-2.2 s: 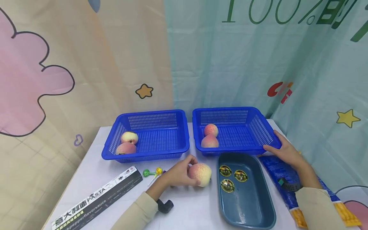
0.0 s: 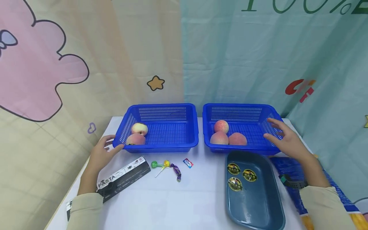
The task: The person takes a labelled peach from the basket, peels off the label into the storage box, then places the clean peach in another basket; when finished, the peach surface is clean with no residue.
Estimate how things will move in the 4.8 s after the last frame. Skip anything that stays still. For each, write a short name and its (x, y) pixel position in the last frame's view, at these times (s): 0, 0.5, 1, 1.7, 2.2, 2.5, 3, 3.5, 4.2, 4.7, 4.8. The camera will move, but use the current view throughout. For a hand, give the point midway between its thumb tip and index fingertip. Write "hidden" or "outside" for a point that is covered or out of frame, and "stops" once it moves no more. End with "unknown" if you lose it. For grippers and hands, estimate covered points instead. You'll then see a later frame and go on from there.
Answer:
pale yellow and pink peach: (136, 140) (136, 140) (136, 140) (138, 139) (179, 141) (206, 173) (202, 173) (199, 172) stops
round black and gold label: (132, 144) hidden hidden (138, 144) (185, 149) (211, 180) (203, 175) (198, 169) stops
left hand: (117, 141) (117, 144) (116, 146) (117, 147) (116, 146) (117, 145) (116, 144) (155, 160) (193, 168) (196, 171) (196, 170)
right hand: (266, 127) (203, 126) (140, 136) (136, 139) (176, 140) (202, 172) (198, 168) (199, 162) (206, 159) (206, 166) (206, 167)

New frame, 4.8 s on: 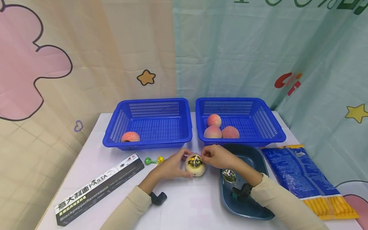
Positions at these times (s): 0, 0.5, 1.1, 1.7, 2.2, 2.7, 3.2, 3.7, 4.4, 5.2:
pale yellow and pink peach: (195, 165) (194, 166) (194, 165) (194, 165) (194, 165) (194, 165) (194, 165) (213, 141) (251, 132) (242, 129)
round black and gold label: (195, 162) (195, 162) (247, 180) (247, 181) stops
left hand: (192, 166) (193, 166) (192, 166) (192, 166) (192, 166) (192, 166) (192, 166) (212, 142) (250, 130) (205, 123)
right hand: (201, 162) (204, 161) (252, 178) (254, 178) (252, 177) (273, 135) (274, 129) stops

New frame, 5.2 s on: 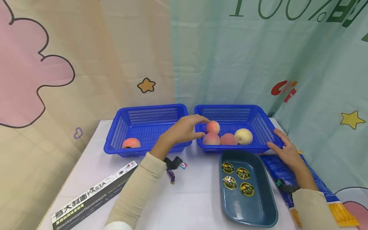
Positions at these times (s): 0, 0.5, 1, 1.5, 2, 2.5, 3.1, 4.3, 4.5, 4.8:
red-speckled yellow peach: (131, 144) (131, 144) (131, 144) (131, 144) (131, 144) (133, 143) (164, 136) (197, 179) (196, 178) (196, 175)
round black and gold label: (128, 147) (128, 147) (128, 147) (128, 147) (128, 147) (128, 146) (161, 137) (197, 180) (196, 176) (197, 171)
left hand: (206, 129) (114, 144) (109, 151) (109, 150) (108, 151) (109, 152) (107, 150) (131, 153) (167, 171) (190, 175)
right hand: (272, 136) (270, 136) (234, 123) (166, 126) (122, 144) (128, 145) (161, 136) (202, 171) (201, 169) (202, 165)

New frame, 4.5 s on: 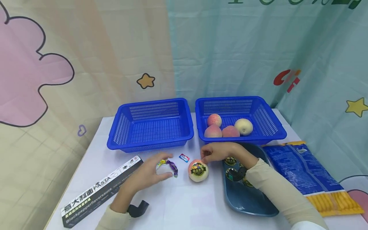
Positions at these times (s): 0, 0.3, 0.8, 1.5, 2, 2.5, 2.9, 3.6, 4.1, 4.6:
red-speckled yellow peach: (198, 171) (198, 168) (199, 167) (199, 167) (199, 166) (199, 166) (199, 167) (213, 136) (227, 112) hidden
round black and gold label: (198, 169) (199, 165) (200, 164) (210, 160) (237, 186) (234, 190) stops
left hand: (170, 164) (192, 168) (195, 169) (196, 169) (195, 169) (195, 168) (198, 167) (212, 137) (227, 112) unknown
right hand: (203, 163) (204, 158) (205, 161) (217, 160) (241, 182) (239, 186) (243, 159) (271, 128) (272, 128) unknown

